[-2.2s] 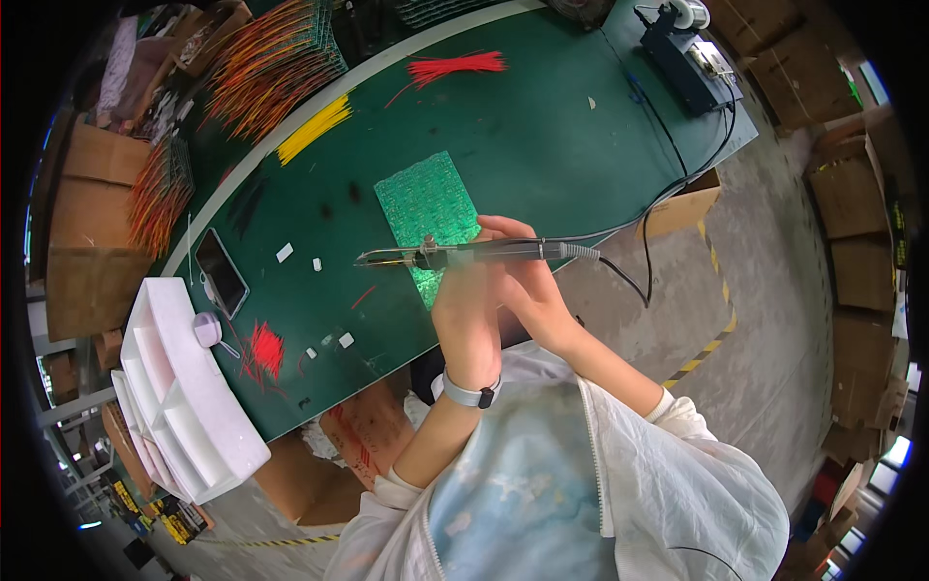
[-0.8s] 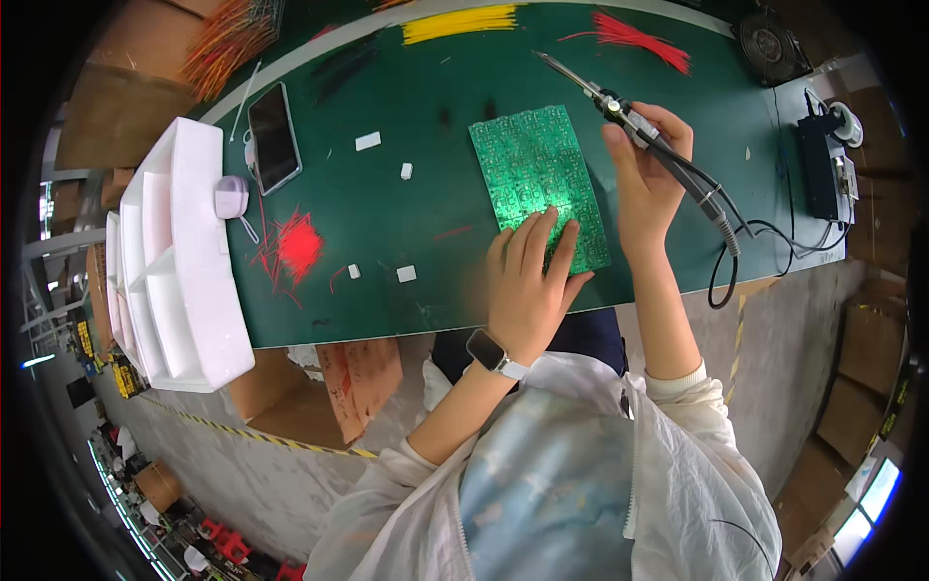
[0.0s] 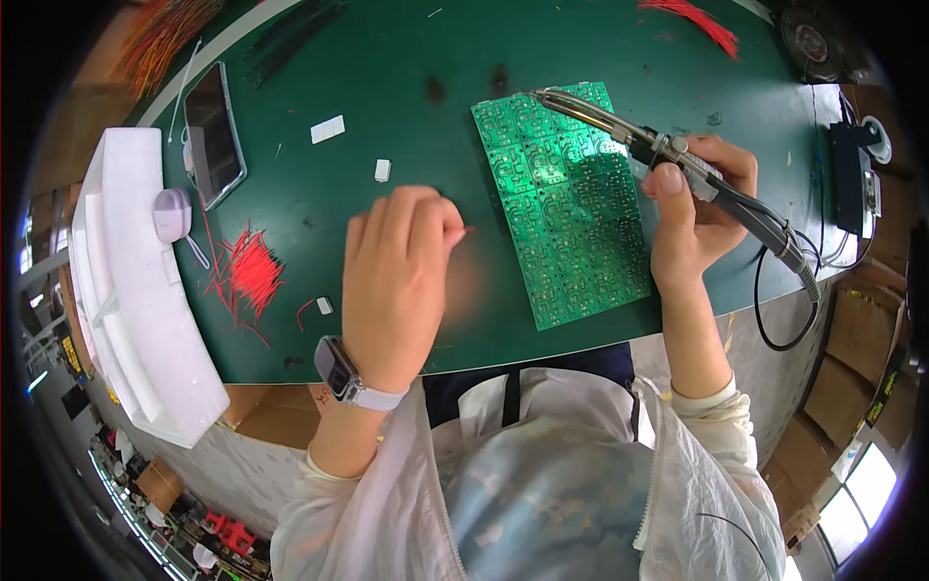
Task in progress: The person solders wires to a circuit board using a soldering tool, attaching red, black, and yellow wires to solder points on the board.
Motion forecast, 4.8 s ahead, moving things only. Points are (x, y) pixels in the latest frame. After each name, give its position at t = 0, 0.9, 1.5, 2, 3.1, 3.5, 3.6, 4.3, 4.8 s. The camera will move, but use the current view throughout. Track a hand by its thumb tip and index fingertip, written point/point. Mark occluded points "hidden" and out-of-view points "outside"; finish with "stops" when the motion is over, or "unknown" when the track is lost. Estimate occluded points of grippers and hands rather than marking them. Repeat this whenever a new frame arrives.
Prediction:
soldering iron with solder feeder: (682, 163) (657, 177) (652, 178) (649, 178) (656, 186) (650, 186) (649, 186) (658, 189) (678, 169)
short red wire: (467, 229) (498, 146) (496, 146) (498, 147) hidden hidden hidden (500, 146) (474, 157)
left hand: (444, 222)/(446, 213) (477, 154)/(477, 142) stops
right hand: (649, 162)/(688, 142) (638, 183)/(675, 163) (641, 185)/(673, 163) (630, 185)/(670, 161) (634, 192)/(676, 166) (630, 192)/(671, 165) (628, 193)/(670, 166) (641, 195)/(680, 169) (664, 182)/(690, 150)

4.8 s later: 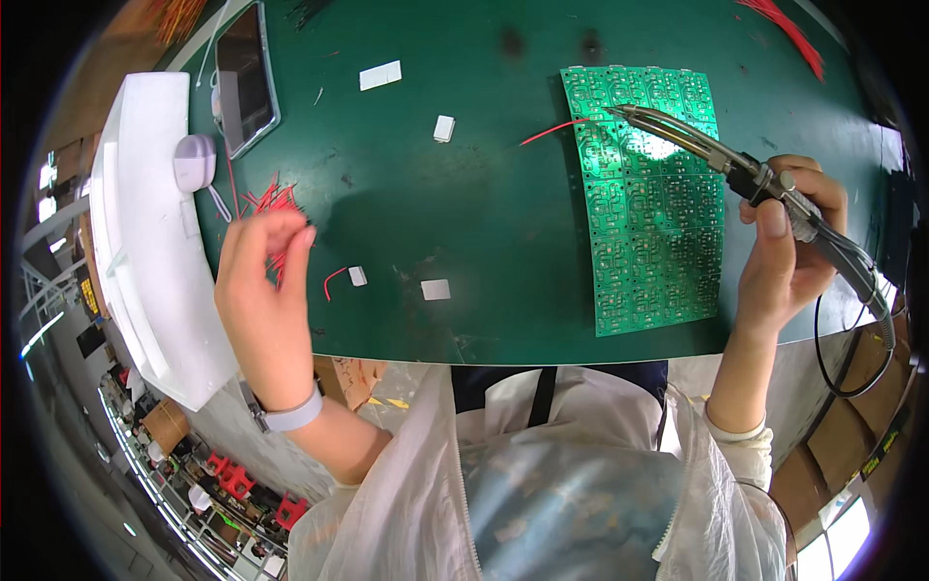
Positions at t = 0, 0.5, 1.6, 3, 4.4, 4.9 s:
soldering iron with solder feeder: (772, 189) (785, 219) (754, 255) (739, 248) stops
short red wire: (328, 277) (339, 278) (591, 172) hidden hidden hidden
left hand: (299, 232)/(289, 224) (333, 284)/(323, 282) (556, 173)/(554, 167) unknown
right hand: (759, 201)/(785, 170) (765, 238)/(793, 203) (741, 264)/(778, 232) (725, 257)/(763, 227) stops

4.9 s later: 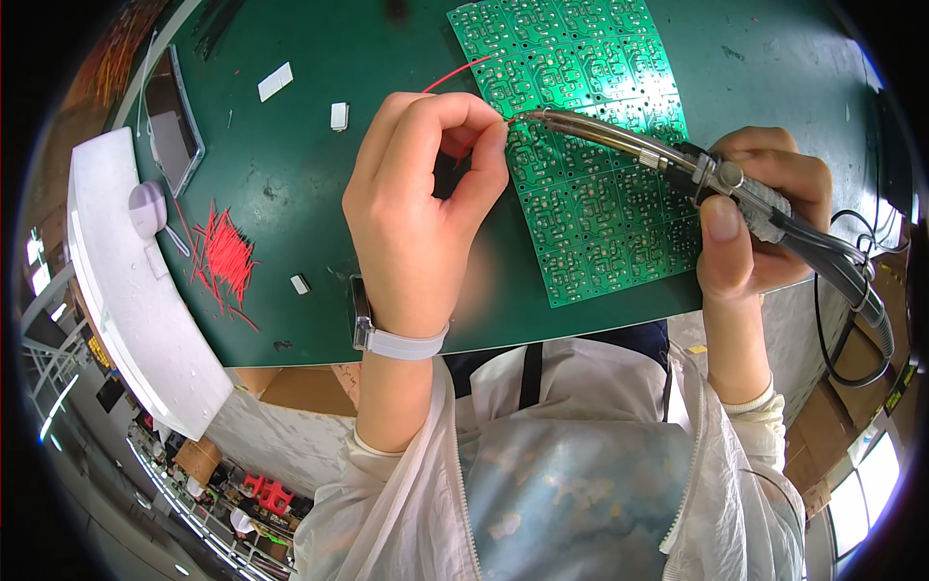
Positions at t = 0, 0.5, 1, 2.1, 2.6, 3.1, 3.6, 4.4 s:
soldering iron with solder feeder: (720, 182) (718, 180) (726, 183) (788, 219) (775, 230) (759, 242) (732, 252) (717, 245)
short red wire: hidden hidden (509, 120) (476, 136) stops
short red wire: hidden hidden hidden hidden (214, 261) (437, 213) (523, 176) (526, 173)
right hand: (704, 192)/(747, 148) (702, 191)/(744, 146) (712, 196)/(755, 148) (777, 248)/(806, 186) (770, 265)/(796, 198) (744, 262)/(779, 209) (715, 267)/(761, 222) (697, 261)/(745, 210)

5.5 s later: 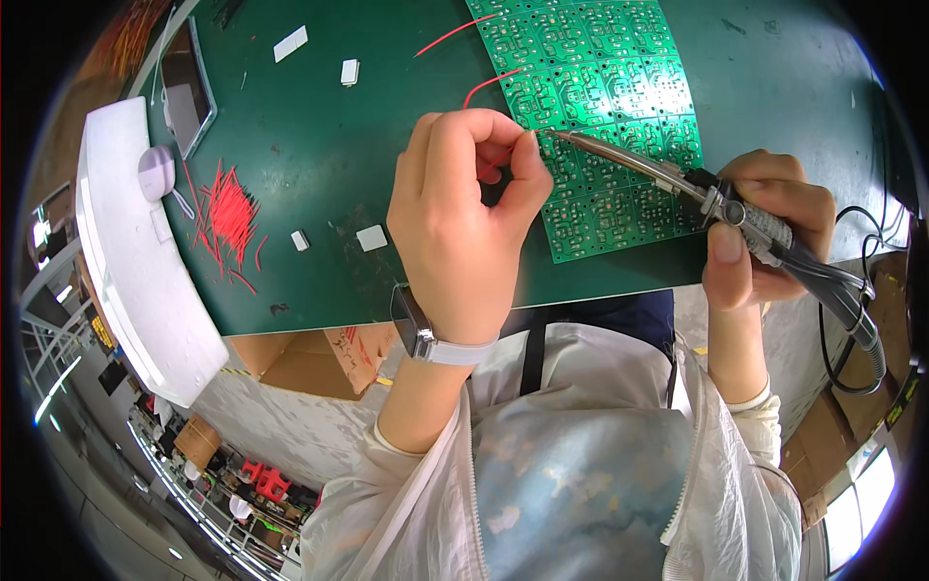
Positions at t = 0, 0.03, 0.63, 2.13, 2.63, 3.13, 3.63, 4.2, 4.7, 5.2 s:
soldering iron with solder feeder: (726, 211) (726, 210) (742, 209) (761, 192) (739, 237) (732, 237) (730, 232) stops
short red wire: (534, 132) (534, 132) (530, 134) (500, 114) stops
short red wire: (258, 253) (258, 253) (258, 253) (317, 230) (545, 167) stops
left hand: (516, 140)/(505, 137) (514, 139)/(505, 135) (512, 150)/(506, 139) (313, 244)/(302, 235) (514, 175)/(518, 165) (514, 170)/(515, 162) (516, 171)/(514, 159) (527, 173)/(518, 165) (519, 170)/(514, 161) (528, 171)/(520, 165)
right hand: (707, 225)/(761, 181) (707, 225)/(761, 181) (727, 221)/(770, 181) (732, 194)/(780, 169) (718, 245)/(765, 211) (706, 249)/(758, 208) (708, 245)/(757, 203) stops

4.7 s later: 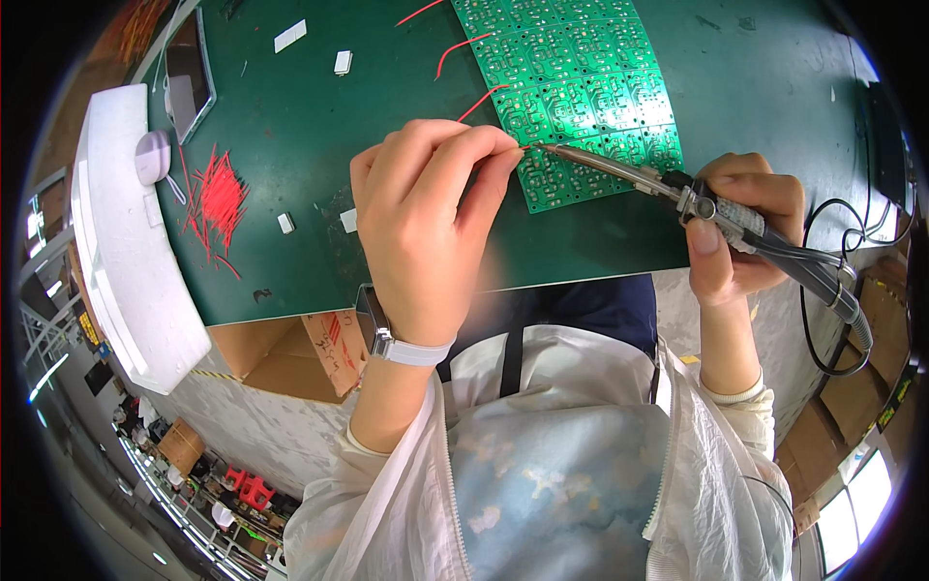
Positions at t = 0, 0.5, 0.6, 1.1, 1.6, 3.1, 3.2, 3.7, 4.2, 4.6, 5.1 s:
soldering iron with solder feeder: (704, 206) (702, 209) (701, 209) (713, 214) (726, 204) (726, 225) (718, 223) (713, 224) (707, 221) (701, 225) (693, 244)
short red wire: (524, 148) (525, 148) (524, 149) (526, 148) (477, 123) stops
short red wire: (229, 266) (229, 266) (229, 266) (229, 266) (229, 266) (526, 182) stops
left hand: (499, 156)/(494, 145) (507, 157)/(499, 148) (501, 157)/(496, 145) (496, 155)/(496, 144) (533, 191)/(474, 127) (492, 183)/(497, 176) stops
right hand: (684, 218)/(727, 176) (680, 221)/(726, 181) (681, 220)/(726, 181) (688, 228)/(736, 186) (713, 218)/(757, 183) (715, 238)/(748, 202) (709, 233)/(740, 198) (706, 235)/(735, 200) (698, 234)/(729, 195) (691, 240)/(724, 200) (676, 257)/(724, 218)

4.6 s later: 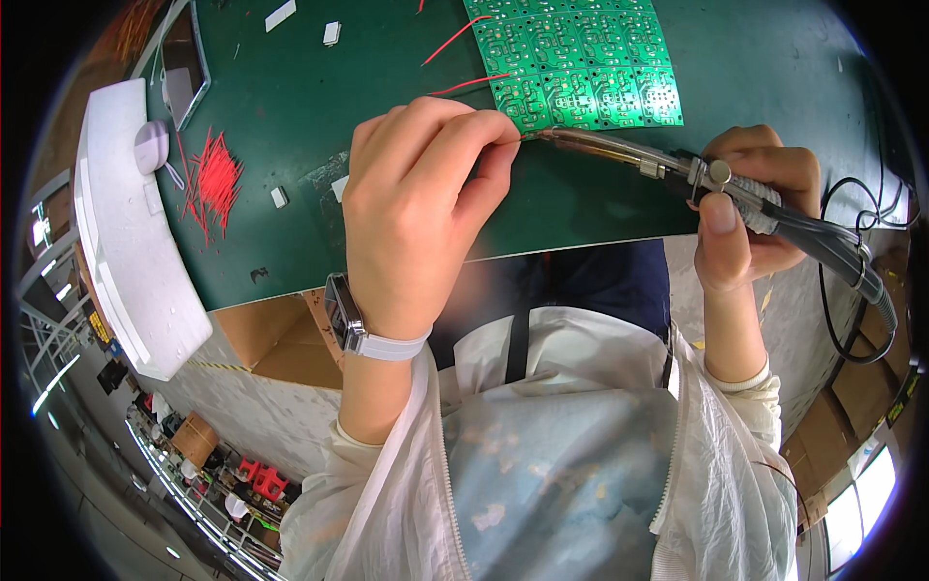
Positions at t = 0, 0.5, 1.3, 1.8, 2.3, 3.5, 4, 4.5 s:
soldering iron with solder feeder: (714, 180) (707, 201) (725, 205) (765, 114) (754, 96) (765, 101) (765, 105) (767, 113)
short red wire: (525, 137) (523, 138) (520, 140) (529, 146) (485, 214) (485, 214) (485, 214) hidden
right hand: (704, 196)/(736, 154) (689, 215)/(738, 173) (724, 222)/(760, 175) (753, 126)/(792, 122) (735, 89)/(759, 83) (740, 75)/(764, 73) (741, 84)/(766, 84) (744, 90)/(767, 95)

